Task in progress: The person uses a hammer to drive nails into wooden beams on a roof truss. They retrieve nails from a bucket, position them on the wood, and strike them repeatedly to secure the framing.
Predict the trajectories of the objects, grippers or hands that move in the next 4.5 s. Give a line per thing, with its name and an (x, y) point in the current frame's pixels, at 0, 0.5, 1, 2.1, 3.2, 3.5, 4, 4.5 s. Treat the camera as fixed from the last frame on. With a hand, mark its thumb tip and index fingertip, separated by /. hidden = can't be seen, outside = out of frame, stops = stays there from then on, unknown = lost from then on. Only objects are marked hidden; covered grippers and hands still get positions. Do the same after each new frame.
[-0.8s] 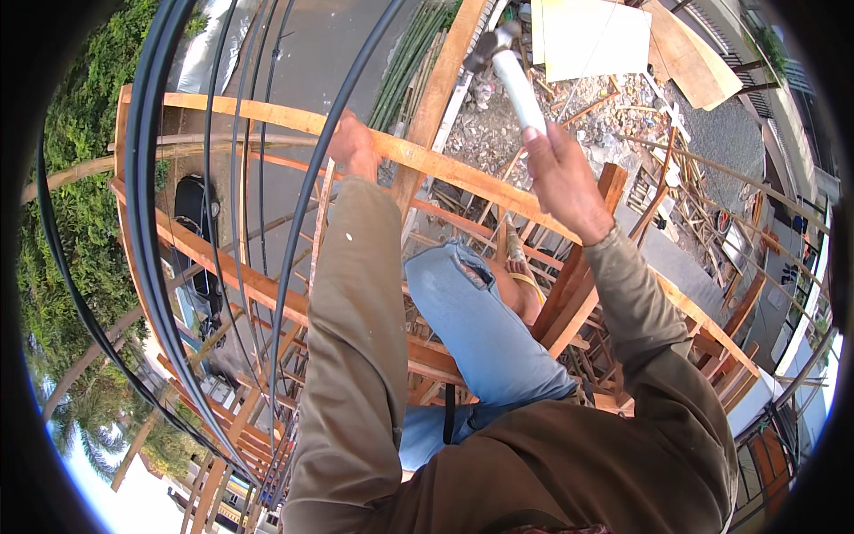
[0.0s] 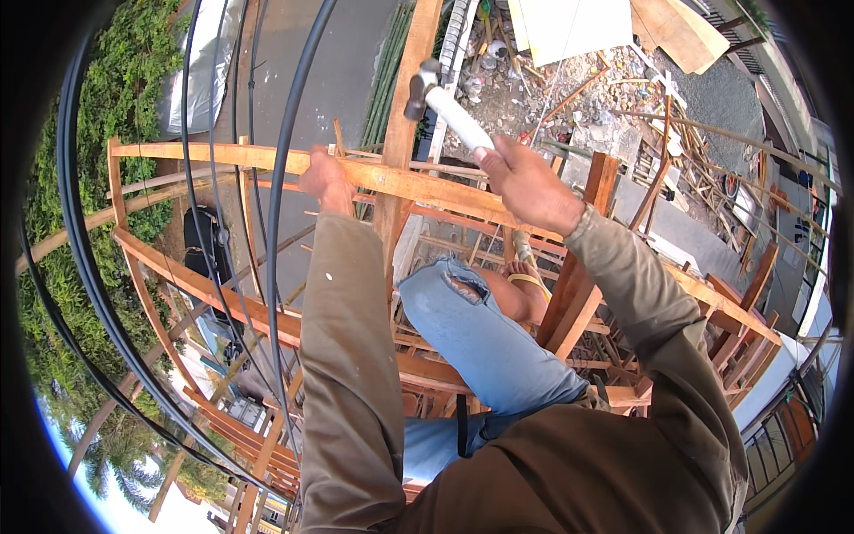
hammer with white handle: (454, 116) (513, 49) (518, 152) (504, 165) (524, 158) (521, 161) (517, 159) (515, 156)
left hand: (319, 144)/(329, 153) (316, 145)/(322, 157) (309, 137)/(315, 157) (307, 137)/(312, 160) (319, 133)/(318, 158) (314, 131)/(318, 153) stops
right hand: (486, 137)/(499, 150) (482, 102)/(488, 121) (525, 204)/(541, 190) (508, 210)/(527, 200) (522, 205)/(540, 195) (522, 206)/(539, 196) (518, 207)/(534, 195) (515, 205)/(531, 193)

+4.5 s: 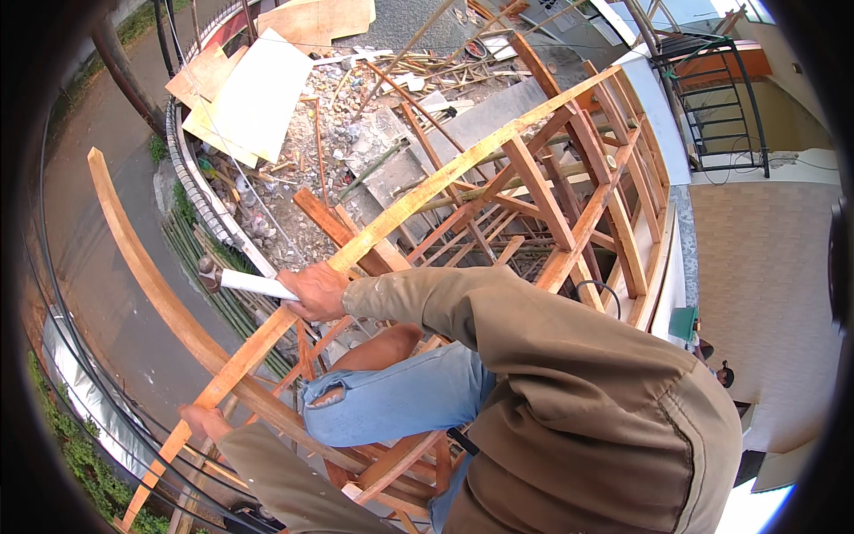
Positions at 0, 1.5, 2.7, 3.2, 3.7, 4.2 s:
hammer with white handle: (251, 283) (248, 286) (255, 279) (193, 226) (235, 323) (229, 298)
left hand: (179, 403)/(197, 407) (307, 427)/(317, 428) (298, 410)/(300, 428) (301, 407)/(307, 423) (300, 408)/(303, 422) (295, 410)/(307, 428)
right hand: (290, 305)/(287, 286) (289, 319)/(287, 283) (288, 317)/(287, 278) (220, 242)/(232, 223) (258, 327)/(267, 317) (263, 325)/(265, 303)

